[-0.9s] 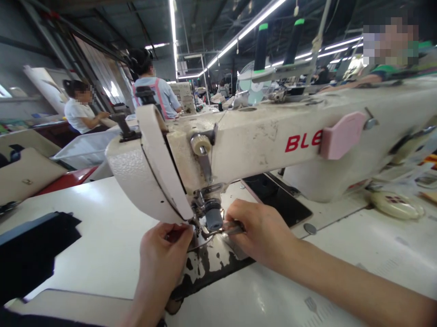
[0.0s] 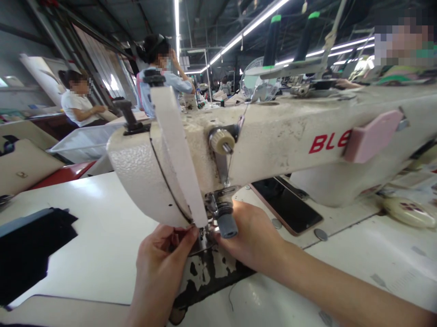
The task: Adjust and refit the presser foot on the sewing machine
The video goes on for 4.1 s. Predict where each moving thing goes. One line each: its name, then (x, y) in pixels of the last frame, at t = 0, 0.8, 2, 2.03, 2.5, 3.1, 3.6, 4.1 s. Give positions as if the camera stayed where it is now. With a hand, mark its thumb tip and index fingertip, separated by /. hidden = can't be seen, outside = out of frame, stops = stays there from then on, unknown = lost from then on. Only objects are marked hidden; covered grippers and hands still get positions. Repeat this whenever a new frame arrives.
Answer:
left hand: (195, 230)/(192, 234) (194, 245)/(194, 253) (197, 233)/(187, 258) (196, 232)/(188, 257) (196, 237)/(192, 239) (199, 232)/(193, 251) (196, 235)/(194, 243) (194, 232)/(191, 238)
right hand: (218, 227)/(220, 232) (217, 229)/(224, 236) (227, 238)/(231, 242) (226, 235)/(228, 239) (221, 228)/(221, 231) (219, 227)/(221, 231) (207, 227)/(209, 228) (225, 241)/(227, 240)

